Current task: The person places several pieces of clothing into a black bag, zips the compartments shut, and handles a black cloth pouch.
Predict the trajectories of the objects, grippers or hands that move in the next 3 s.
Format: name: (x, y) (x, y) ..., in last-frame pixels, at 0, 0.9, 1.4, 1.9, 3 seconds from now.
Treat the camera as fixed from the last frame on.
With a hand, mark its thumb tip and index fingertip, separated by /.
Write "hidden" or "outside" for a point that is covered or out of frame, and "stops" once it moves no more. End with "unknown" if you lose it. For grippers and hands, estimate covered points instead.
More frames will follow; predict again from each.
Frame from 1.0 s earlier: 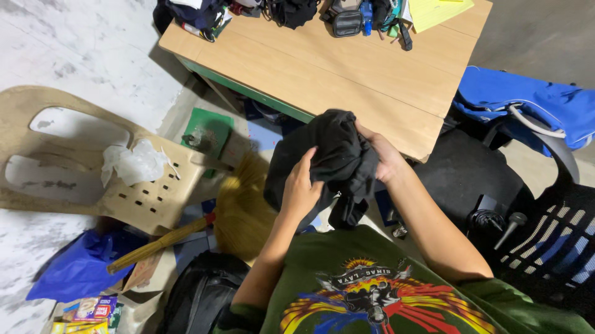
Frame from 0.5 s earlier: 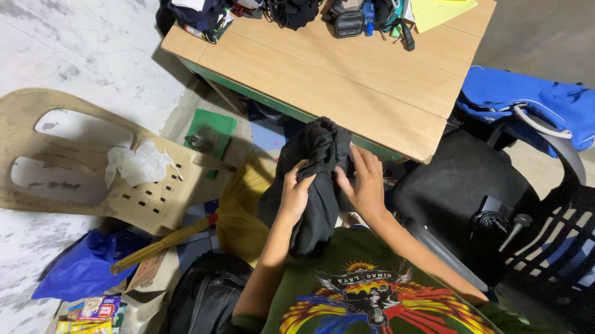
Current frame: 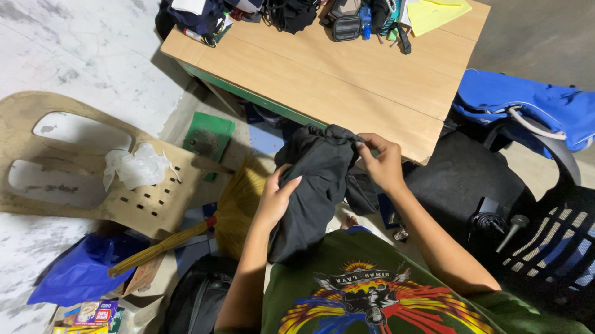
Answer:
black cloth pouch: (314, 186) (336, 185) (345, 174) (341, 171) (363, 146)
left hand: (298, 178)/(299, 170) (333, 191)/(319, 160) (300, 159)/(289, 133) (268, 155)/(266, 151) (344, 156)/(339, 145)
right hand: (357, 146)/(354, 141) (368, 142)/(344, 153) (387, 133)/(357, 142) (389, 130)/(362, 138) (417, 94)/(385, 104)

